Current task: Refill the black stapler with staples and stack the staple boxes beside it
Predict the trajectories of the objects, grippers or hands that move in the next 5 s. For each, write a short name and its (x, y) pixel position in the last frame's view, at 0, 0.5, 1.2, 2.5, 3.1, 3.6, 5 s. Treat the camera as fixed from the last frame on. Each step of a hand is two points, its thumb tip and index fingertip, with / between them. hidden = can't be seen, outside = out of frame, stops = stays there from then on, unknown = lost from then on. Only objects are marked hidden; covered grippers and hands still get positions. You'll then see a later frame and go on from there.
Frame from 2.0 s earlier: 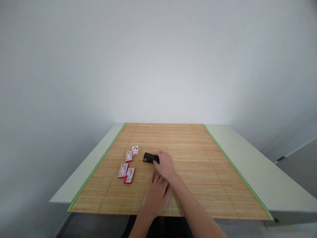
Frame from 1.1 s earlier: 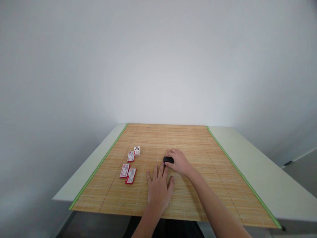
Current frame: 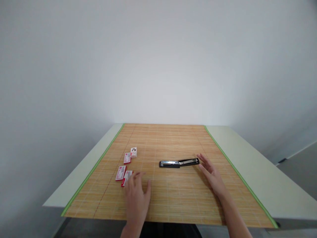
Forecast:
black stapler: (179, 163) (179, 163) (179, 163) (179, 163) (179, 163) (179, 163) (175, 169)
red and white staple box: (127, 177) (158, 183) (171, 182) (167, 183) (174, 184) (173, 184) (171, 182)
left hand: (147, 179)/(144, 172) (154, 189)/(154, 181) (167, 190)/(166, 178) (164, 189)/(162, 181) (166, 189)/(163, 180) (170, 191)/(166, 182) (166, 175)/(166, 167)
right hand: (200, 165)/(200, 155) (204, 173)/(203, 177) (179, 188)/(178, 175) (174, 180)/(173, 183) (184, 189)/(181, 182) (176, 190)/(173, 179) (168, 169)/(166, 168)

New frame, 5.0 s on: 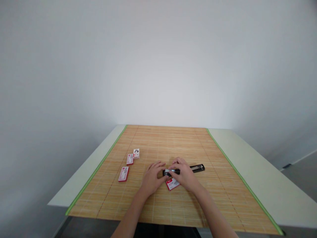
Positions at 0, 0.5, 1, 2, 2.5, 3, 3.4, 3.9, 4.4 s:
black stapler: (177, 171) (177, 171) (178, 173) (172, 171) (184, 173) (183, 174) (182, 175) (178, 175) (178, 176)
red and white staple box: (173, 184) (173, 184) (173, 184) (173, 184) (173, 184) (167, 178) (169, 180) (172, 181) (171, 181)
left hand: (168, 177)/(169, 169) (168, 177)/(169, 169) (168, 177)/(168, 170) (169, 178)/(169, 169) (165, 173)/(167, 166) (171, 182)/(171, 171) (172, 192)/(170, 174) (177, 194)/(174, 175) (167, 183)/(161, 164)
right hand: (171, 171)/(169, 170) (171, 171)/(169, 170) (174, 176)/(172, 173) (172, 174)/(168, 169) (182, 169)/(183, 160) (184, 170)/(185, 162) (184, 171)/(184, 163) (180, 171)/(181, 164) (189, 168)/(188, 162)

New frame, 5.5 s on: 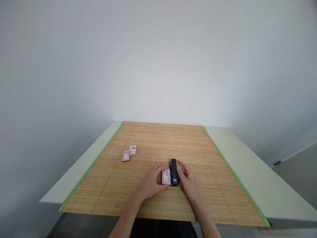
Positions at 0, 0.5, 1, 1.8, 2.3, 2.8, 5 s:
black stapler: (174, 172) (174, 172) (174, 172) (174, 172) (174, 172) (174, 172) (212, 170)
red and white staple box: (126, 156) (126, 156) (126, 159) (167, 176) (168, 176) (168, 176) (208, 174)
small white printed staple box: (133, 150) (133, 150) (133, 150) (133, 150) (133, 150) (161, 160) (201, 161)
left hand: (168, 186)/(170, 169) (159, 173)/(158, 158) (128, 164)/(126, 153) (169, 186)/(171, 168) (133, 148)/(133, 146) (161, 155)/(160, 157) (208, 177)/(207, 161)
right hand: (179, 168)/(178, 161) (178, 169)/(179, 161) (179, 168)/(179, 161) (177, 170)/(176, 163) (178, 169)/(179, 161) (177, 170)/(177, 162) (213, 184)/(210, 170)

